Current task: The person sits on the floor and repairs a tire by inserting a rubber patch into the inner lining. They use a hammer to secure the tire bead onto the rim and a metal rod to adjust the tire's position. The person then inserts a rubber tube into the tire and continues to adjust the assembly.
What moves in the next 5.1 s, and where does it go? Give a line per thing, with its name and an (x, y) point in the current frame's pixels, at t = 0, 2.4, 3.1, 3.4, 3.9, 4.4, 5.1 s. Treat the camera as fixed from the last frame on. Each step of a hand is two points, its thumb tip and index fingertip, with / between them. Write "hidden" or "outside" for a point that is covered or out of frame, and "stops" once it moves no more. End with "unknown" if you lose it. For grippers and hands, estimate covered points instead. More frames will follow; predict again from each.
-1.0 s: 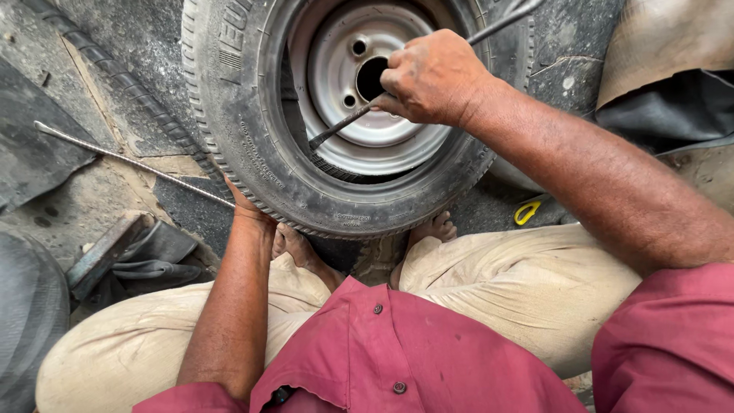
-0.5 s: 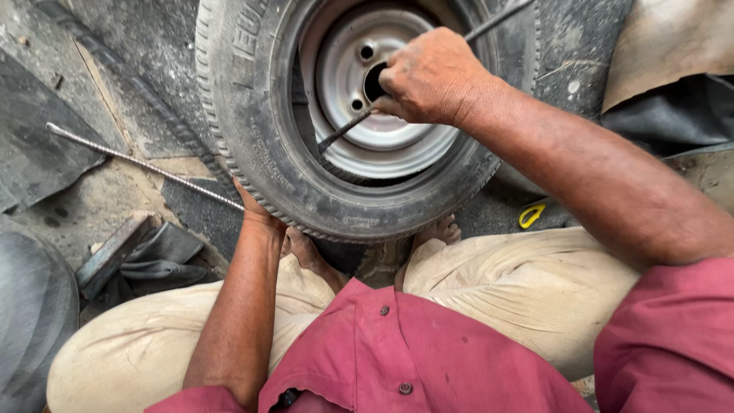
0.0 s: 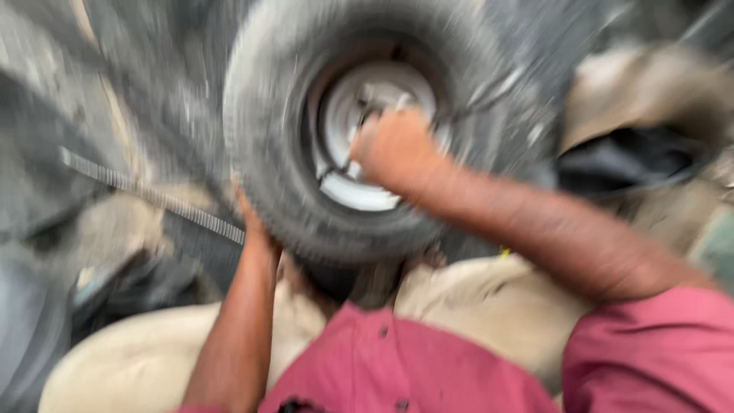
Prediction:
small grey tire on silver rim: (367, 124) (369, 150) (356, 411) (356, 411) (356, 411) (356, 411) (385, 283)
dark metal tire lever: (419, 132) (444, 127) (553, 159) (514, 185) stops
left hand: (230, 188)/(266, 172) (280, 135)/(244, 141) (259, 244)/(227, 219) (333, 267)/(300, 251) (325, 323)/(275, 272) outside (278, 284)/(259, 202)
right hand: (370, 157)/(374, 154) (363, 237)/(391, 158) (585, 86)/(595, 94) (502, 159)/(545, 119) unknown

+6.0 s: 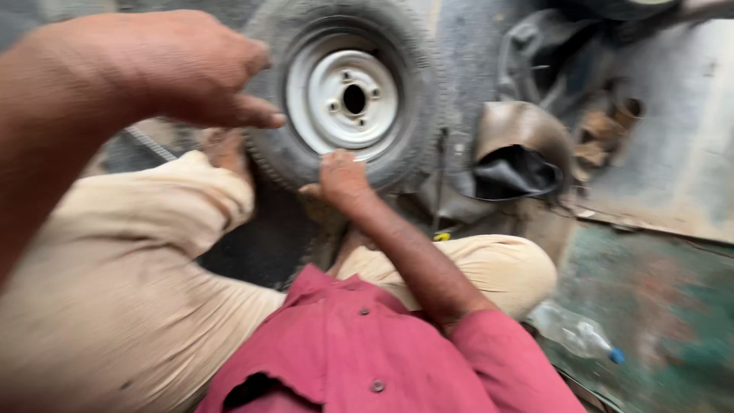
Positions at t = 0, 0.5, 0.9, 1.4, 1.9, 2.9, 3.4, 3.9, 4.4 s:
small grey tire on silver rim: (344, 94) (357, 95) (344, 54) (364, 44) (372, 68) (387, 64) (335, 66) (290, 27) (304, 27)
left hand: (266, 121)/(228, 70) (280, 122)/(257, 69) (298, 138)/(288, 89) (307, 157)/(297, 123) outside/(253, 0) (294, 31)/(265, 64) (248, 22)/(268, 58) (294, 5)/(306, 51) (270, 3)/(277, 59)
right hand: (294, 189)/(322, 158) (313, 143)/(342, 160) (340, 142)/(361, 161) (336, 143)/(350, 171) (316, 67)/(283, 73) (315, 171)/(313, 164) (317, 151)/(301, 146) (382, 56)/(336, 59) (309, 104)/(313, 69)

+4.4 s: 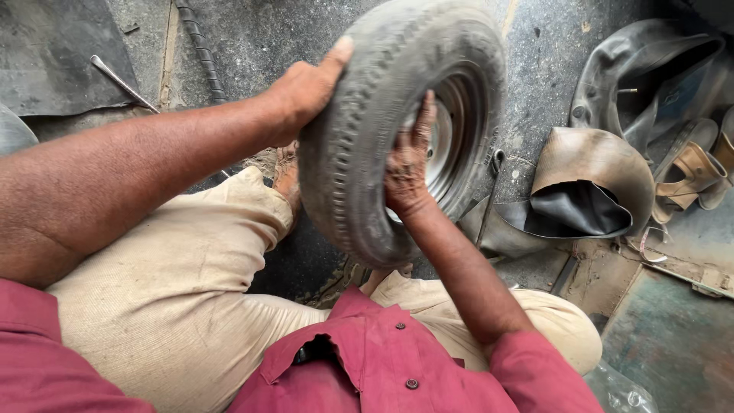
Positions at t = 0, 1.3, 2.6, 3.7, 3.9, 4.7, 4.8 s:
small grey tire on silver rim: (401, 132) (411, 153) (396, 157) (395, 160) (401, 159) (407, 145) (411, 135)
left hand: (345, 40)/(340, 88) (361, 202)/(355, 169) (345, 223)/(331, 177) (336, 220)/(327, 176) (336, 225)/(325, 180) (335, 207)/(329, 166) (339, 200)/(335, 160)
right hand: (366, 139)/(376, 105) (351, 130)/(351, 104) (364, 101)/(367, 100) (382, 94)/(380, 98) (381, 94)/(379, 92) (373, 98)/(373, 93) (375, 92)/(377, 89)

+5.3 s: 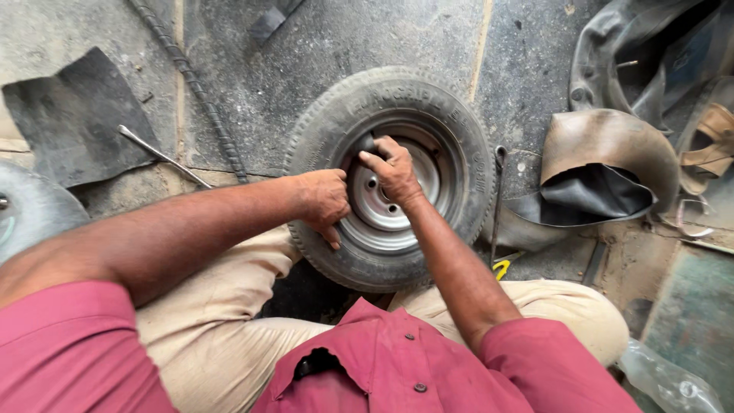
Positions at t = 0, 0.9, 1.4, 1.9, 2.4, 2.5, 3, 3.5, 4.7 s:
small grey tire on silver rim: (390, 179) (382, 187) (372, 194) (384, 199) (383, 208) (378, 212) (374, 203) (381, 206) (402, 204)
black rubber inner tube: (366, 147) (364, 160) (354, 166) (363, 164) (375, 159) (373, 163) (367, 145) (364, 157) (383, 166)
left hand: (332, 250)/(321, 214) (328, 256)/(322, 221) (327, 258)/(316, 225) (338, 269)/(335, 233) (329, 272)/(330, 234) (325, 270)/(328, 232) (323, 264)/(324, 228) (330, 268)/(324, 231) (344, 261)/(387, 217)
right hand: (359, 152)/(361, 152) (358, 173)/(367, 168) (345, 181)/(354, 179) (361, 182)/(374, 180) (392, 183)/(395, 181) (389, 178)/(394, 176) (367, 151)/(359, 159) (384, 128)/(365, 136) (378, 173)/(376, 188)

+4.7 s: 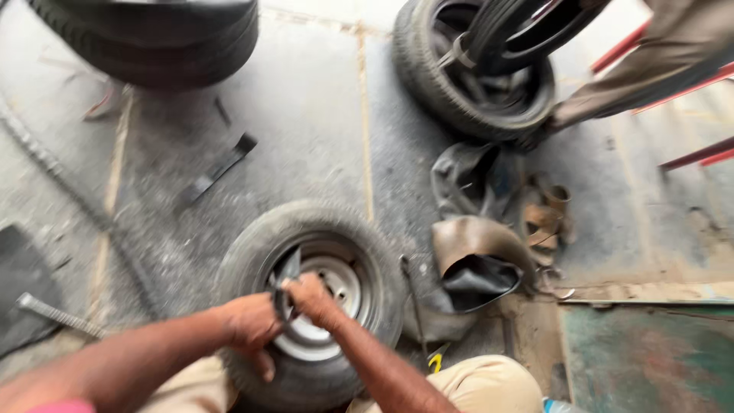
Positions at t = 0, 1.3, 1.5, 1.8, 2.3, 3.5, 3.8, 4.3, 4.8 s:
small grey tire on silver rim: (312, 303) (278, 298) (281, 298) (286, 305) (296, 290) (282, 291) (279, 297) (281, 283) (298, 285)
black rubber inner tube: (287, 275) (258, 260) (268, 257) (271, 261) (289, 268) (268, 263) (264, 264) (273, 250) (280, 255)
left hand: (268, 376)/(301, 317) (323, 338)/(301, 312) (329, 332)/(304, 301) (332, 323)/(307, 287) (342, 323)/(324, 293) (330, 303)/(312, 300) (325, 305)/(306, 301) (320, 288)/(309, 285) (300, 314)/(293, 310)
right hand: (284, 283)/(284, 298) (269, 255)/(268, 261) (271, 246)/(267, 253) (270, 268)/(272, 279) (286, 286)/(291, 297) (267, 266)/(266, 270) (263, 256)/(265, 271) (263, 263)/(270, 270) (270, 267)/(282, 279)

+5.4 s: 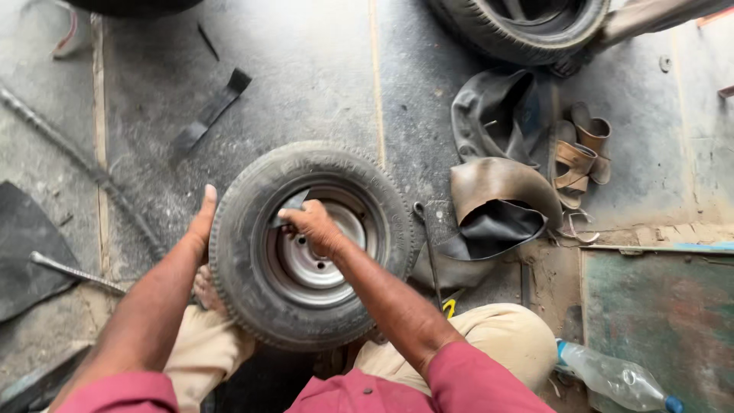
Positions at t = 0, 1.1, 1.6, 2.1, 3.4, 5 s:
small grey tire on silver rim: (312, 243) (377, 269) (382, 269) (379, 270) (272, 275) (277, 298)
dark metal tire lever: (431, 255) (431, 255) (431, 255) (431, 255) (431, 255) (306, 240)
grey rubber sheet piece: (447, 266) (447, 266) (447, 266) (447, 266) (434, 244) (429, 248)
left hand: (212, 187)/(236, 212) (421, 278)/(383, 248) (414, 296)/(371, 268) (418, 298)/(383, 278) (147, 345)/(176, 325) (162, 368)/(181, 340)
right hand: (286, 215)/(288, 225) (415, 222)/(397, 219) (429, 204)/(409, 203) (437, 212)/(436, 214) (448, 225)/(456, 219) (309, 255)/(305, 252)

